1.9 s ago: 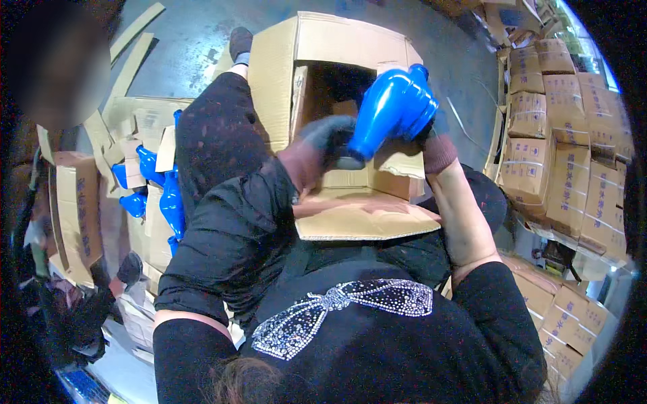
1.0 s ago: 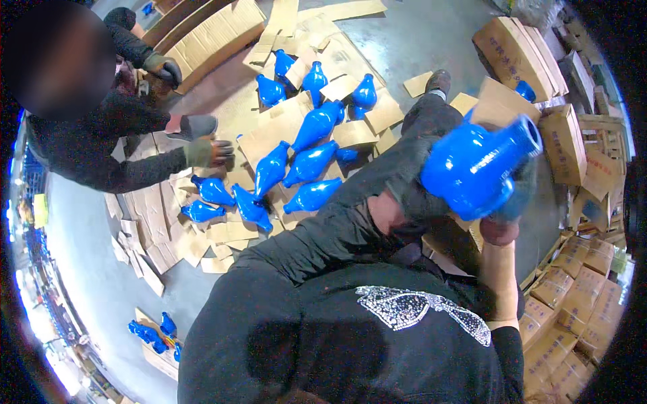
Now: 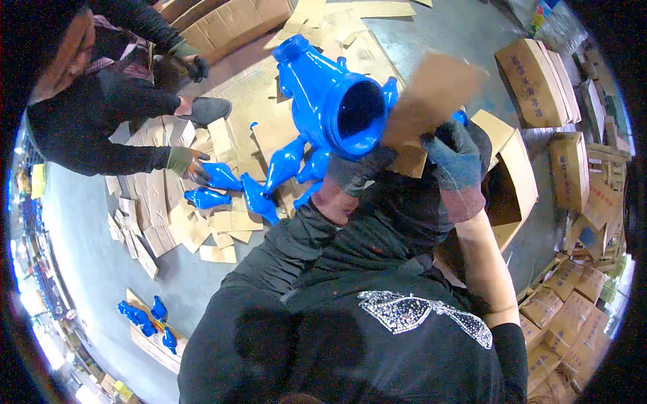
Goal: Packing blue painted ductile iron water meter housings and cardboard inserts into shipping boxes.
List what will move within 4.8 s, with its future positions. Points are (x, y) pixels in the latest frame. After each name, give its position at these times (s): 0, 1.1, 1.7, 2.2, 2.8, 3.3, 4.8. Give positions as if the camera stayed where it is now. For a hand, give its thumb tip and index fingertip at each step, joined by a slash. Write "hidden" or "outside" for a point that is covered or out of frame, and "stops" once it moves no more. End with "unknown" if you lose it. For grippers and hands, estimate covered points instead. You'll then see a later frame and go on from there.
blue water meter housing: (334, 99) (240, 122) (224, 132) (232, 138) stops
tan cardboard strip: hidden hidden hidden (488, 213) (488, 213) (528, 247) hidden
left hand: (391, 155)/(390, 135) (231, 142)/(218, 141) (230, 155)/(221, 159) (299, 94)/(291, 93) (527, 158)/(524, 154) (510, 180)/(504, 177) (495, 202)/(491, 202)
right hand: (424, 140)/(426, 118) (488, 162)/(477, 142) (489, 193)/(481, 179) (483, 210)/(485, 205) (459, 200)/(458, 205) (496, 209)/(490, 209) (470, 243)/(483, 229)

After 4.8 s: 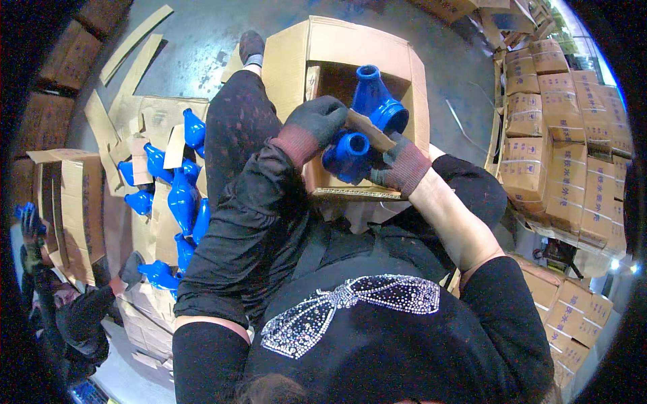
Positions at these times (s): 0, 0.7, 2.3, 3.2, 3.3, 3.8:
open brown cardboard box: (354, 106) (354, 106) (354, 106) (354, 106) (355, 109) (343, 117)
blue water meter housing: (377, 101) (387, 112) (125, 219) (153, 227) (154, 220) (155, 202)
blue water meter housing: (347, 157) (352, 158) (116, 249) (142, 248) (141, 241) hidden
brown cardboard insert: (368, 129) (365, 148) (109, 232) hidden hidden hidden
left hand: (341, 115)/(342, 116) (345, 103)/(344, 121) (158, 252)/(153, 241) (170, 243)/(156, 244) (164, 239)/(151, 241) (211, 141)/(195, 128)
right hand: (363, 174)/(365, 144) (377, 114)/(366, 113) (210, 178)/(193, 151) (342, 108)/(330, 85) (406, 90)/(405, 74) (423, 135)/(425, 138)

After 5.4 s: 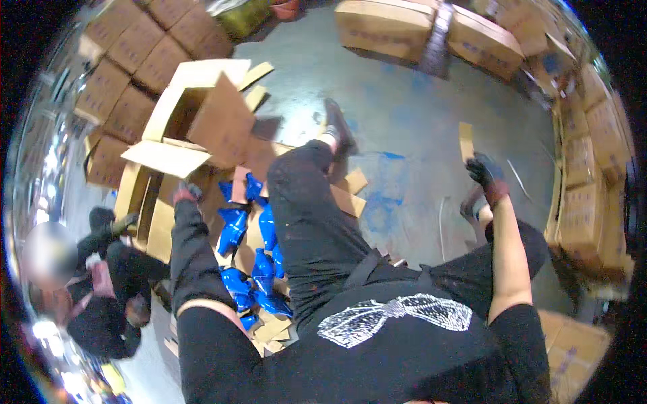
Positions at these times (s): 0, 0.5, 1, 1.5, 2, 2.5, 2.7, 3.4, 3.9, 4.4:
open brown cardboard box: (197, 119) (161, 121) stops
printed cardboard box with dividers: (384, 28) (384, 28) (384, 28) (384, 28) (384, 28) (384, 28) (384, 28) (345, 3) outside outside
tan cardboard strip: (466, 141) (466, 141) (466, 141) (408, 91) (362, 80) hidden hidden hidden hidden hidden
creased cardboard strip: (353, 182) (353, 182) (353, 182) (317, 116) (345, 50) (213, 134) hidden hidden hidden hidden
left hand: (117, 214)/(117, 212) (203, 133)/(214, 131) (309, 192)/(304, 185) (299, 187)/(290, 168) (306, 134)/(303, 137) (206, 192)/(197, 192) (215, 161)/(204, 160) (303, 106)/(303, 109) (326, 58)/(328, 63) (364, 16)/(369, 24)
right hand: (444, 143)/(435, 138) (486, 132)/(479, 127) (454, 159)/(454, 161) (428, 155)/(439, 148) (358, 132)/(355, 128) (331, 128)/(327, 128) (373, 92)/(372, 95) (380, 18)/(391, 10) (394, 21)/(393, 18) (392, 29)/(388, 25)

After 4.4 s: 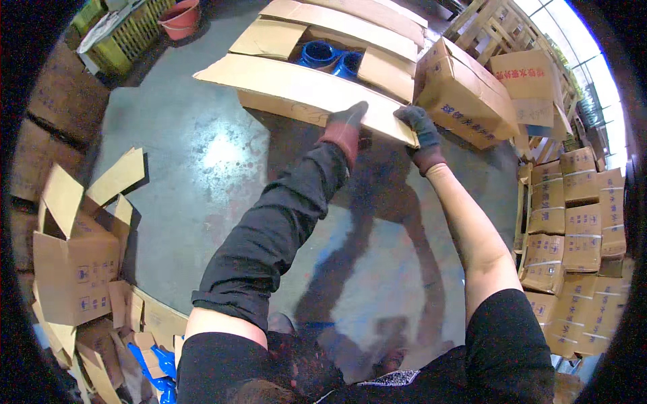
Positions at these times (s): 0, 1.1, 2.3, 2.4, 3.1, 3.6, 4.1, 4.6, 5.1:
printed cardboard box with dividers: (323, 71) (320, 69) (327, 97) (341, 99) (367, 350) outside (322, 365) (350, 352) (352, 383)
left hand: (364, 102)/(367, 111) (407, 71)/(397, 79) (326, 122)/(326, 121) (321, 120)/(319, 118) (299, 364)/(293, 360) outside (261, 399)/(242, 390) (334, 391)/(316, 376) (329, 397)/(316, 382)
right hand: (406, 124)/(400, 115) (422, 44)/(425, 31) (437, 104)/(429, 108) (449, 127)/(443, 127) (392, 392)/(388, 383) outside (357, 402)/(360, 389) outside (443, 385)/(451, 374)

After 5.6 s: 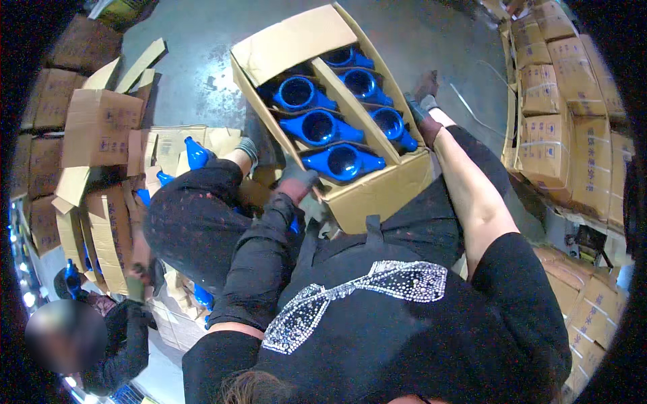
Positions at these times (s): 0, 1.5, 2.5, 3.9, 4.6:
printed cardboard box with dividers: (336, 116) (325, 100) stops
blue water meter housing: (344, 163) (319, 145) (198, 217) (184, 239) (182, 236)
blue water meter housing: (319, 127) hidden (309, 118) (301, 155) (249, 208)
left hand: (313, 177)/(306, 164) (301, 166)/(298, 154) (182, 212)/(210, 188) (198, 241)/(173, 239) (214, 204)/(202, 186)
right hand: (399, 103)/(390, 109) (324, 131)/(326, 122) (315, 130)/(327, 127) (333, 117)/(318, 116) (292, 218)/(280, 149)

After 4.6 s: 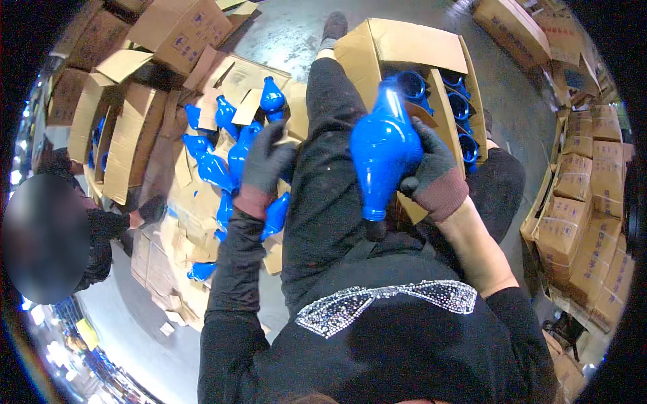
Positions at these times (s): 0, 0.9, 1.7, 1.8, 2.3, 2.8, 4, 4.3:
blue water meter housing: (384, 149) (253, 161) (202, 205) (196, 204) (201, 223) (204, 228) stops
blue water meter housing: (410, 86) (410, 85) (422, 119) (431, 122) (437, 120) (386, 140) (352, 174) (295, 147)
left hand: (293, 144)/(283, 122) (230, 148)/(265, 130) (183, 195)/(198, 180) (181, 196)/(192, 188) (205, 226)/(205, 223) (273, 174)/(265, 144) (369, 202)/(331, 147) (310, 178)/(280, 132)
right hand: (402, 182)/(404, 119) (420, 86)/(417, 82) (429, 110)/(422, 110) (443, 112)/(432, 113) (452, 134)/(450, 117) (419, 140)/(399, 130) (388, 194)/(363, 166) (344, 186)/(324, 157)

